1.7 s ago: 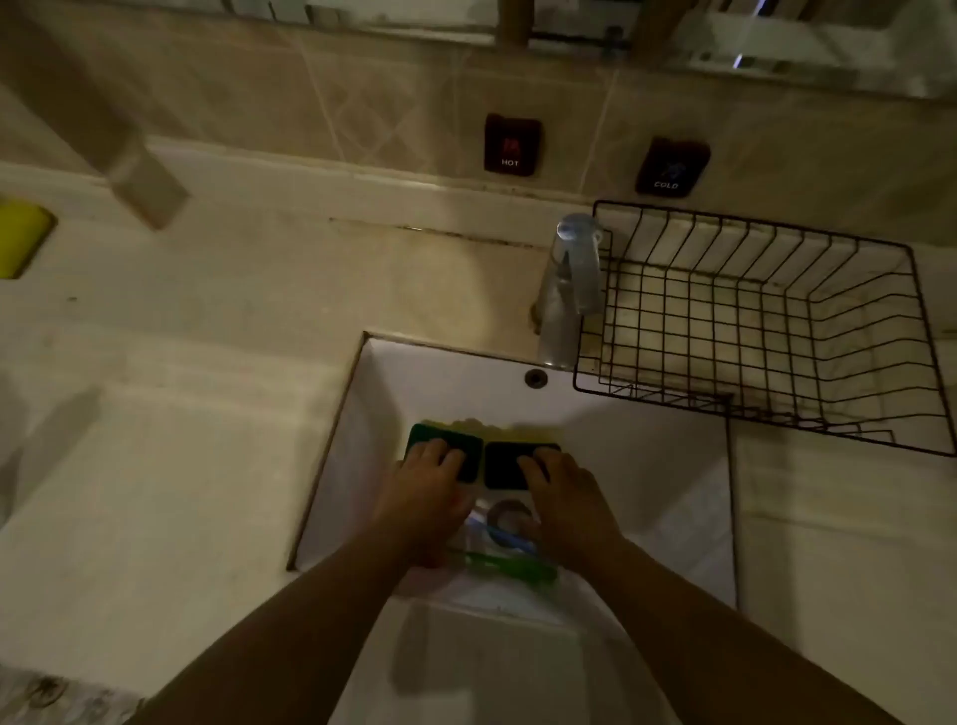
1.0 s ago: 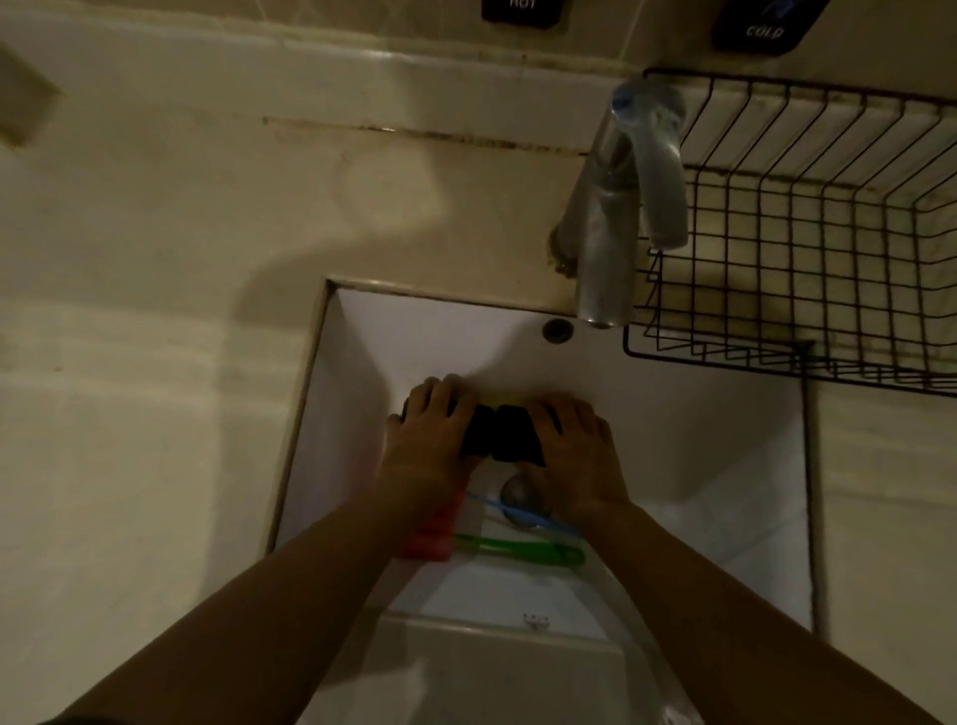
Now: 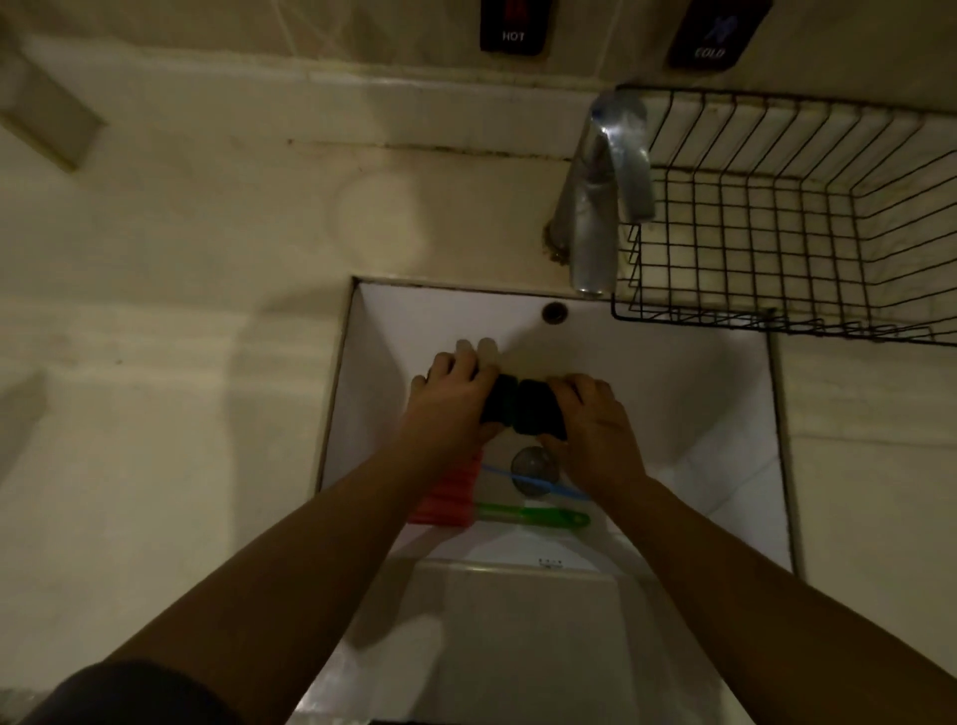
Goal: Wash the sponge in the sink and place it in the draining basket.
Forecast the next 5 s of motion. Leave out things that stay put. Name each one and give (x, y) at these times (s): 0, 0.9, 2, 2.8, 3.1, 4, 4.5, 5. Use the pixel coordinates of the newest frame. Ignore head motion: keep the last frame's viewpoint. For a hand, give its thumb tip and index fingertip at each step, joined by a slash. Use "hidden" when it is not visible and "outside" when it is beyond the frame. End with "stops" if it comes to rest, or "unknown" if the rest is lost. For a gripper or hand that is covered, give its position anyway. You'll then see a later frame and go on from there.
green and yellow sponge: (476, 398) (524, 384) (698, 318) (731, 218) (709, 199) (687, 190) (691, 189) (681, 190)
green and yellow sponge: (553, 408) (636, 397) (818, 336) (809, 228) (782, 204) (769, 193) (767, 193) (779, 198)
left hand: (500, 424)/(490, 362) (548, 434)/(540, 342) (734, 364)/(722, 273) (740, 248)/(740, 182) (714, 214)/(721, 148) (688, 208)/(695, 157) (697, 203)/(699, 147) (723, 233)/(732, 166)
right hand: (542, 438)/(553, 383) (619, 437)/(627, 346) (800, 371)/(814, 270) (794, 256)/(806, 199) (765, 230)/(782, 182) (749, 217)/(768, 176) (753, 214)/(768, 173) (771, 236)/(777, 189)

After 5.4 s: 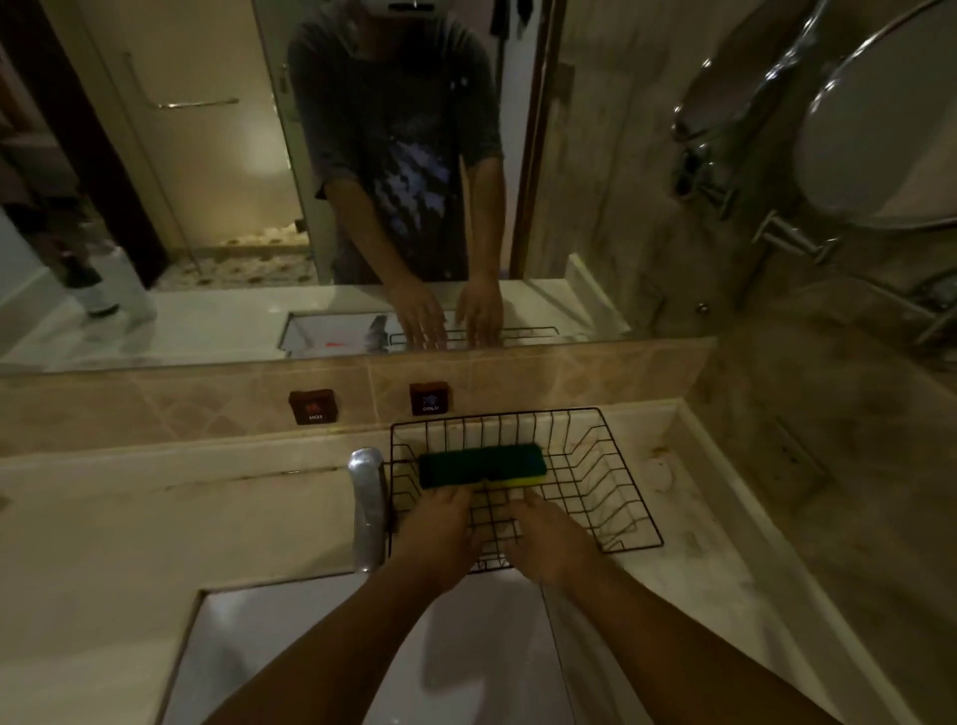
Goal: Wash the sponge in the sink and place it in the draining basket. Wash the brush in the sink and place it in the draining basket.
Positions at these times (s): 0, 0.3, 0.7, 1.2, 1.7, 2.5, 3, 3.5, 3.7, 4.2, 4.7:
green-handled brush with pink foam head: hidden hidden outside outside outside outside outside outside outside outside (352, 634)
blue-handled brush with pink foam head: outside outside outside outside outside outside outside outside outside (370, 684) (388, 564)
left hand: (481, 528)/(477, 487) (458, 595)/(454, 553) (408, 663)/(399, 606) outside/(320, 708) outside outside outside outside outside outside (385, 631)/(383, 633)
right hand: (503, 537)/(502, 507) (483, 583)/(486, 554) (439, 654)/(454, 601) outside/(379, 721) outside outside outside outside outside (387, 691)/(394, 698) (396, 571)/(410, 593)

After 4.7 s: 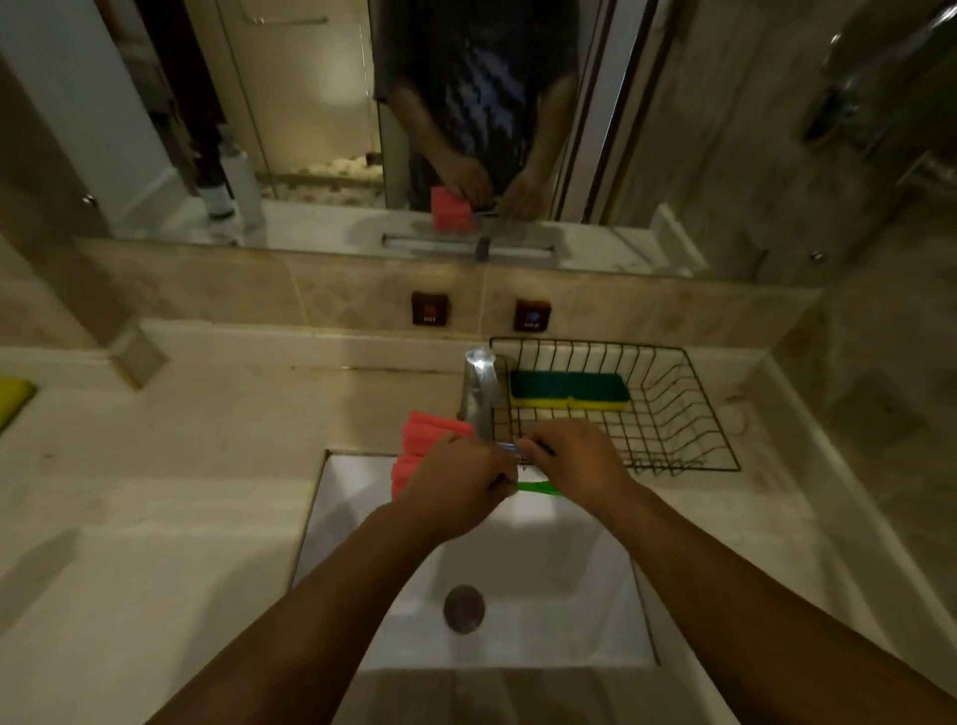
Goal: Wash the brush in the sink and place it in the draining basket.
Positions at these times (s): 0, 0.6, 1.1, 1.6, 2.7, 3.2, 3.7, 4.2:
green-handled brush with pink foam head: (481, 483) (508, 437) (544, 433) (583, 427) (568, 446) stops
blue-handled brush with pink foam head: (496, 445) (522, 401) (552, 400) (586, 399) (570, 425) stops
left hand: (515, 480)/(512, 483) (542, 427)/(538, 436) (577, 426)/(574, 430) (611, 424)/(618, 418) (593, 439)/(597, 433) (589, 444)/(593, 442) stops
right hand: (519, 441)/(529, 461) (549, 395)/(558, 411) (576, 397)/(585, 412) (609, 397)/(620, 411) (591, 426)/(594, 434) stops

